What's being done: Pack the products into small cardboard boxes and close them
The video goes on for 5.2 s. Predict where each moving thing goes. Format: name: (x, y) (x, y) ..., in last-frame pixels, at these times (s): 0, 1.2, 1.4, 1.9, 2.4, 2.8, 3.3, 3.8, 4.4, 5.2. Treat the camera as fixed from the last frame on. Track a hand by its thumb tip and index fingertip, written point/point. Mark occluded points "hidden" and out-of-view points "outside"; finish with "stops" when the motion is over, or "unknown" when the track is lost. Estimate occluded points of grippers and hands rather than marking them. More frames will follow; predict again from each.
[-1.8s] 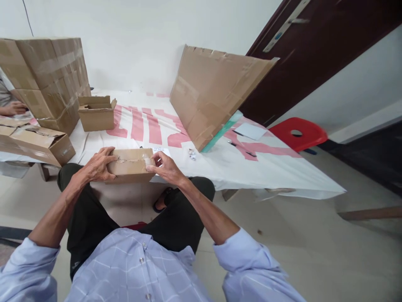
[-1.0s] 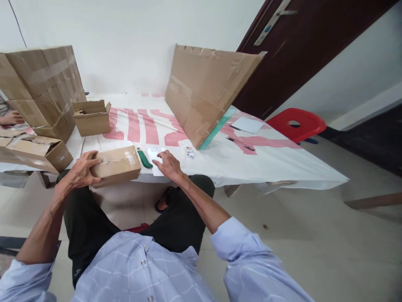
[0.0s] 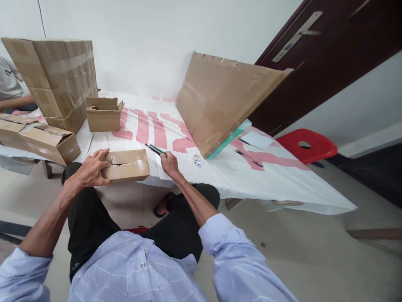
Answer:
green utility knife: (157, 151) (144, 157) (175, 140) (159, 157) (171, 169) stops
left hand: (107, 181)/(110, 170) (110, 179)/(112, 169) (109, 178)/(110, 170) (109, 180)/(110, 169) (115, 172)/(112, 169) (117, 175)/(116, 162) (114, 161)/(118, 156) (113, 160)/(115, 151) (113, 155)/(115, 145) (113, 156)/(115, 145)
right hand: (162, 153)/(160, 157) (145, 160)/(150, 159) (169, 145)/(172, 143) (150, 160)/(151, 151) (140, 160)/(139, 150) (141, 158)/(140, 149) (143, 149)/(141, 147) (141, 149)/(141, 146) (137, 153)/(141, 146) (141, 156)/(139, 160)

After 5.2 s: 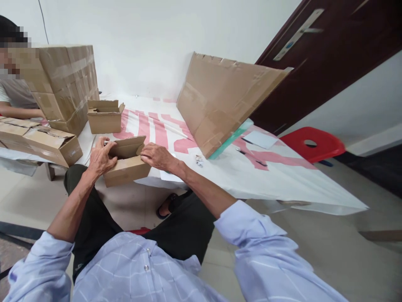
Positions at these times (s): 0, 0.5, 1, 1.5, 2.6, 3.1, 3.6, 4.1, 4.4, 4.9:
small cardboard box: (127, 163) (127, 162) (127, 163) (128, 163) (128, 163) (128, 163) (128, 163) (128, 163) (128, 159) (124, 147)
strip of clear tape: hidden hidden hidden hidden hidden hidden (148, 153) (149, 158) (144, 169) (156, 173)
left hand: (115, 157)/(116, 146) (114, 157)/(117, 146) (116, 158)/(117, 146) (125, 168)/(120, 150) (125, 166)/(119, 150) (125, 165)/(120, 150) (125, 163)/(119, 156) (124, 162)/(118, 154) (126, 158)/(119, 150) (128, 151)/(123, 141)
right hand: (142, 156)/(141, 161) (144, 157)/(141, 161) (145, 154)/(144, 157) (144, 152)/(143, 155) (146, 152)/(144, 156) (149, 154)/(146, 158) (148, 155)/(146, 160) (150, 160)/(147, 166) (148, 167)/(146, 173) (158, 163)/(156, 170)

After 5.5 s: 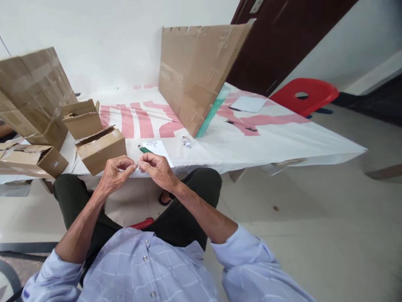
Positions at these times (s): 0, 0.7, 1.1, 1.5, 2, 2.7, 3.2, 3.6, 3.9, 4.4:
crumpled wad of tape: (187, 142) (187, 142) (187, 142) (187, 142) (188, 140) (184, 142) (180, 149) (153, 165) (132, 180) (126, 195)
strip of clear tape: (136, 165) (171, 151) (189, 153) (191, 149) (188, 150) (188, 151) (187, 153) (156, 174) (130, 200) (124, 223)
left hand: (137, 166)/(135, 172) (170, 152)/(164, 155) (182, 134)/(180, 133) (190, 138)/(190, 134) (189, 136)/(193, 137) (188, 141)/(190, 143) (192, 143)/(188, 143) (152, 162)/(158, 160) (125, 191)/(126, 179) (113, 210)/(113, 202)
right hand: (136, 162)/(139, 167) (176, 145)/(175, 150) (190, 151)/(188, 156) (194, 149)/(193, 155) (191, 150)/(189, 155) (190, 149)/(188, 155) (195, 149)/(188, 157) (159, 169)/(159, 177) (130, 195)/(132, 199) (121, 217)/(128, 221)

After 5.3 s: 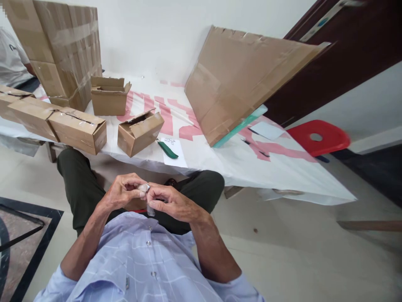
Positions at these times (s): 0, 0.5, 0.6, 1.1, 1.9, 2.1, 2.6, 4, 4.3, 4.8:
crumpled wad of tape: (144, 189) (141, 183) (144, 184) (147, 181) (146, 176) (147, 176) (142, 179) (151, 171) (152, 170) (210, 146)
strip of clear tape: (151, 209) (156, 188) (155, 186) (154, 179) (151, 178) (150, 178) (148, 177) hidden hidden hidden
left hand: (149, 195)/(148, 190) (150, 191)/(144, 186) (153, 192)/(147, 186) (154, 190)/(153, 176) (155, 184)/(148, 173) (155, 184)/(148, 173) (148, 179)/(142, 177) (154, 173)/(151, 172) (156, 171)/(153, 171) (138, 143)/(126, 124)
right hand: (146, 203)/(153, 211) (160, 182)/(160, 192) (160, 179)/(159, 188) (154, 178)/(159, 182) (153, 176)/(158, 181) (152, 176)/(157, 181) (151, 176)/(151, 181) (154, 171)/(154, 176) (154, 170)/(154, 171) (207, 140)/(205, 144)

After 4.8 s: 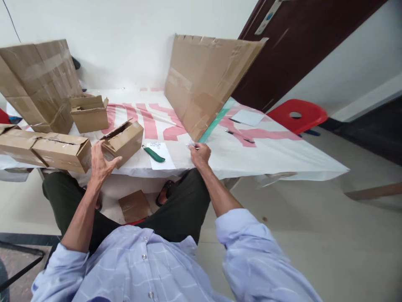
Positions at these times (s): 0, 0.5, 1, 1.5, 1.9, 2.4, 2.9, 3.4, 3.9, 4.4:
small cardboard box: (123, 143) (124, 146) (122, 156) (121, 160) (128, 167) (127, 167) (122, 166) (122, 170) (125, 168) (126, 166)
blue snack bag: hidden hidden hidden (121, 161) (124, 164) (123, 165) (121, 165) (120, 173) (127, 169) (126, 168)
left hand: (121, 158)/(106, 142) (117, 161)/(106, 141) (123, 180)/(106, 150) (123, 181)/(108, 159) (122, 187)/(110, 168) (119, 188)/(107, 162) (118, 186)/(107, 159) (117, 188)/(110, 163) (118, 188)/(108, 161) (117, 186)/(109, 157)
right hand: (189, 142)/(188, 146) (159, 146)/(160, 146) (128, 160)/(129, 153) (134, 162)/(136, 161) (131, 188)/(131, 180) (129, 185)/(129, 179) (122, 167)/(117, 161) (106, 155)/(108, 161) (133, 171)/(131, 166) (134, 169)/(130, 164)

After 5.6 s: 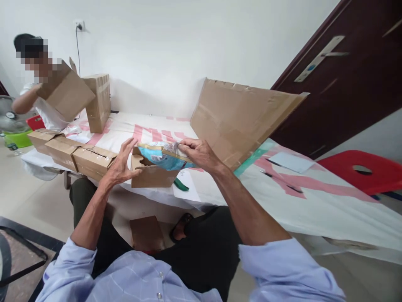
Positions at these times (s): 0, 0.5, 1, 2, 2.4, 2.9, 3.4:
blue snack bag: (165, 156) (147, 138) (141, 148) (116, 147) (93, 134) (110, 146) (119, 136)
left hand: (141, 172)/(139, 141) (137, 145)/(131, 144) (131, 152)/(127, 151) (109, 152)/(103, 149) (87, 142)/(80, 139) (104, 150)/(98, 147) (116, 137)/(110, 135)
right hand: (175, 148)/(180, 155) (173, 147)/(160, 140) (154, 152)/(154, 156) (167, 169)/(165, 171) (166, 168)/(166, 171) (168, 169)/(166, 172) (166, 163)/(165, 168)

